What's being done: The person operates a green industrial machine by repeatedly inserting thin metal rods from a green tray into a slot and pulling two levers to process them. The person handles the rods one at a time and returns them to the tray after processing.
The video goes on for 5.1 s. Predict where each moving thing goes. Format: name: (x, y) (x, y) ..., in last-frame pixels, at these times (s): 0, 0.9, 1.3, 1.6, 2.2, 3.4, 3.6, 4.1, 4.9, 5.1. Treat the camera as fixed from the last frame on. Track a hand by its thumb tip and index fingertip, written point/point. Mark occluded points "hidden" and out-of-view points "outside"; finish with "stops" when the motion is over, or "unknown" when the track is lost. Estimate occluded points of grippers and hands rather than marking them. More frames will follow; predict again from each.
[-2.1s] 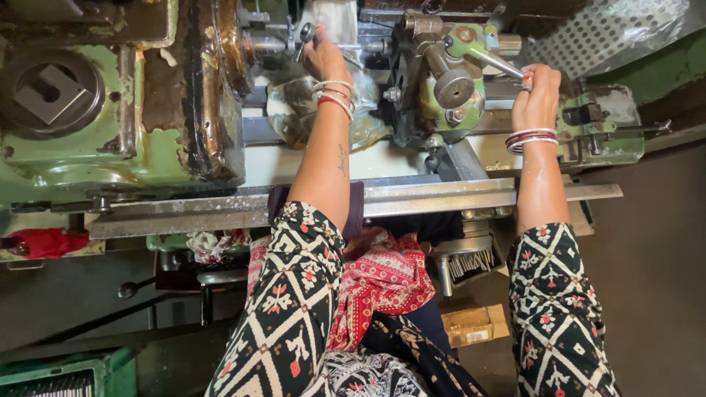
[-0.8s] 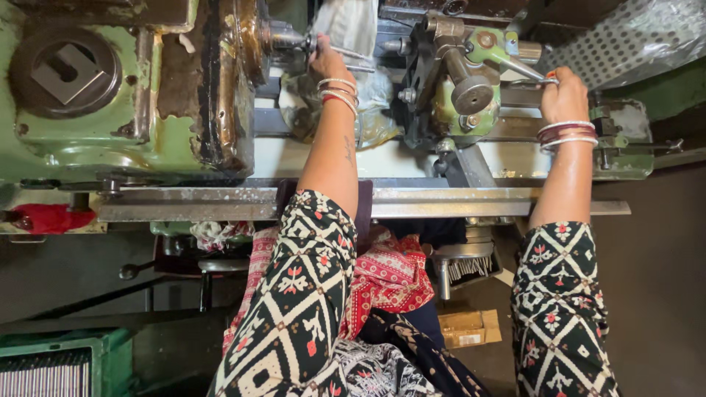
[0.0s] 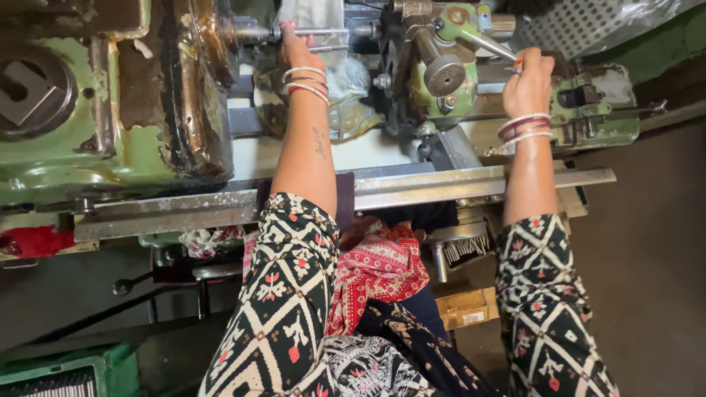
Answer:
metal ring clamp with pin: (281, 42) (266, 45) (54, 307) (193, 288) (177, 303) (235, 242) (241, 243) (259, 230) (213, 264) (234, 276)
thin metal rod: (322, 49) (289, 42) (223, 211) (186, 307) (210, 306) hidden hidden hidden hidden hidden
thin metal rod: hidden hidden hidden hidden hidden hidden hidden outside (226, 311) hidden
small metal key: (517, 65) (374, 203) (316, 260) hidden hidden hidden hidden hidden hidden hidden
left hand: (271, 7)/(289, 8) (312, 45)/(274, 28) (59, 285)/(47, 291) (191, 299)/(174, 300) (206, 312)/(186, 304) outside outside outside (211, 276)/(204, 259) (233, 277)/(222, 279)
right hand: (521, 74)/(520, 55) (513, 185)/(514, 172) (318, 269)/(314, 259) (212, 274)/(215, 272) (205, 301)/(211, 312) (249, 247)/(254, 247) (256, 245)/(261, 246) (271, 238)/(282, 244) (241, 242)/(242, 253) (246, 256)/(251, 271)

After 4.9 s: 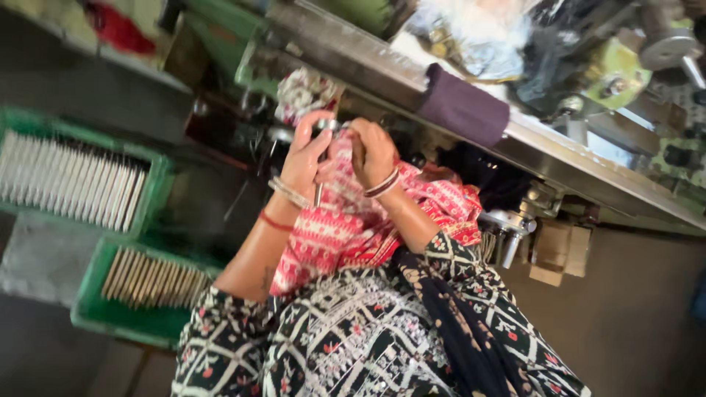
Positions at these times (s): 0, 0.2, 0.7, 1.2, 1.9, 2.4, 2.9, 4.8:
metal lever with black knob: (693, 68) (693, 68) (693, 68) (693, 68) (693, 68) (693, 68) (682, 57) hidden
metal ring clamp with pin: (328, 127) (339, 147) (366, 194) (354, 145) (401, 139) outside outside hidden
thin metal rod: (321, 171) hidden hidden hidden hidden outside hidden hidden
small metal key: hidden hidden hidden hidden (575, 209) outside (672, 90) hidden
left hand: (328, 134)/(326, 117) (349, 144)/(338, 140) (389, 186)/(374, 181) (386, 131)/(354, 139) (435, 124)/(405, 123) outside outside unknown
right hand: (357, 122)/(350, 133) (353, 137)/(351, 152) (373, 179)/(370, 209) (474, 194)/(470, 196) (584, 208)/(574, 209) outside (673, 92)/(679, 83) unknown

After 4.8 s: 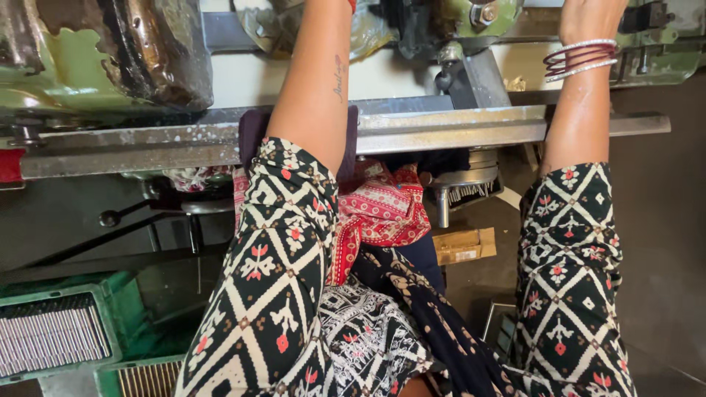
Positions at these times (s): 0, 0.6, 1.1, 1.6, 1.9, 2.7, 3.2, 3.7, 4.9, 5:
metal ring clamp with pin: hidden hidden outside outside outside (120, 83) (9, 209) (183, 228) (247, 169) (250, 166)
thin metal rod: hidden hidden hidden outside outside (141, 87) outside hidden hidden hidden
small metal key: hidden hidden outside outside outside (466, 102) (422, 161) hidden (300, 210) (303, 209)

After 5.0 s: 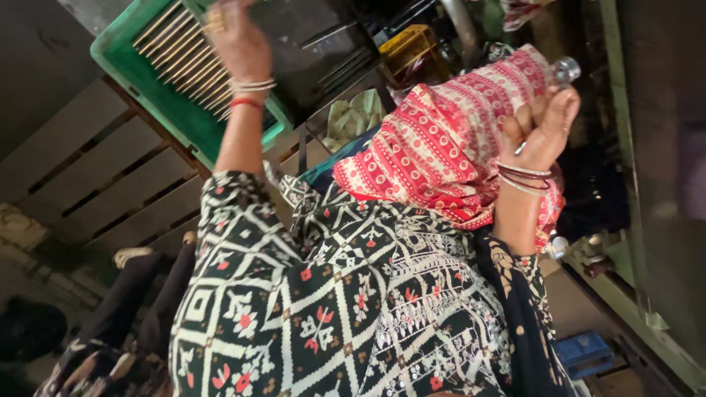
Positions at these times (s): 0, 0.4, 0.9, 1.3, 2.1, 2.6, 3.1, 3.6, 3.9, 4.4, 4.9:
metal ring clamp with pin: (565, 72) (561, 71) (557, 67) (554, 58) (499, 118) (469, 151) (520, 50) (525, 31) (551, 51) outside outside
thin metal rod: hidden hidden (187, 11) (516, 73) hidden hidden hidden hidden hidden hidden outside
small metal key: (520, 148) (519, 149) (519, 151) (510, 149) hidden hidden (576, 171) (626, 244) (627, 251) outside outside
left hand: (225, 16)/outside (254, 94)/(244, 63) outside (518, 75)/(550, 33) (556, 122)/(584, 106) (517, 166)/(511, 152) (564, 59)/(522, 46) (568, 31)/(528, 28) (595, 49)/(556, 48) outside outside
right hand: (570, 92)/(557, 91) (567, 94)/(554, 93) (559, 93)/(542, 94) (556, 86)/(537, 90) (551, 93)/(517, 118) (461, 131)/(439, 159) (568, 173)/(560, 173) (621, 240)/(613, 235) (623, 248)/(616, 241) outside outside

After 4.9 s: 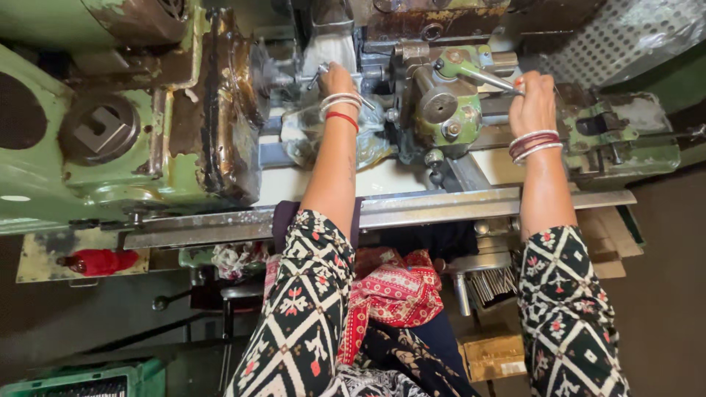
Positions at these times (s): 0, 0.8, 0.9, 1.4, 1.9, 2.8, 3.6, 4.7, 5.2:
metal ring clamp with pin: (298, 79) (298, 79) (298, 79) (298, 79) (298, 79) (301, 85) (304, 89) (132, 311) (208, 322)
metal ring clamp with pin: (323, 69) (320, 70) (318, 70) (318, 70) (317, 70) (303, 77) (300, 80) hidden hidden
thin metal rod: (335, 75) (335, 75) (335, 75) (335, 75) (335, 75) (328, 93) (339, 90) hidden outside
thin metal rod: (360, 97) (367, 92) (363, 90) (361, 88) (358, 86) (338, 85) (336, 80) (319, 82) hidden
small metal key: (520, 85) (525, 88) (525, 88) (527, 87) (527, 87) (530, 82) (587, 119) hidden (238, 298)
left hand: (328, 55)/(335, 67) (320, 56)/(330, 67) (320, 56)/(331, 66) (319, 56)/(331, 65) (317, 55)/(328, 64) (302, 59)/(316, 62) (303, 56)/(312, 60) (148, 295)/(128, 299) (212, 326)/(192, 323)
right hand: (527, 85)/(523, 77) (526, 93)/(526, 81) (527, 91)/(527, 80) (529, 85)/(528, 80) (527, 85)/(528, 81) (531, 85)/(530, 79) (593, 114)/(595, 96) (319, 284)/(319, 280) (226, 304)/(233, 311)

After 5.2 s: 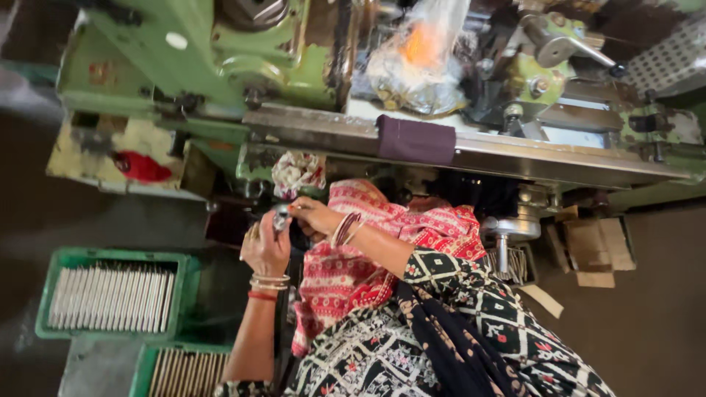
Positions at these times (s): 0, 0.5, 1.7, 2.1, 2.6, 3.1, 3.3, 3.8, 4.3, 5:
metal ring clamp with pin: (281, 214) (293, 227) (321, 195) (324, 197) (323, 197) (312, 198) (313, 201) (339, 207) (372, 222) (256, 202)
thin metal rod: hidden hidden hidden hidden (163, 335) (311, 230) (314, 237) hidden hidden hidden
small metal key: (301, 206) hidden hidden hidden hidden hidden hidden hidden hidden (456, 197)
left hand: (288, 217)/(272, 209) (294, 233)/(281, 223) (178, 351)/(166, 342) (230, 362)/(222, 349) (169, 313)/(155, 312) (313, 211)/(303, 190) (312, 209)/(307, 193) (361, 208)/(344, 191) (389, 215)/(371, 216) (277, 180)/(273, 201)
right hand: (289, 209)/(295, 217) (302, 219)/(307, 228) (333, 192)/(334, 195) (337, 194)/(337, 198) (336, 197)/(339, 202) (330, 199)/(330, 215) (332, 196)/(330, 199) (351, 200)/(362, 217) (378, 204)/(379, 228) (452, 196)/(442, 203)

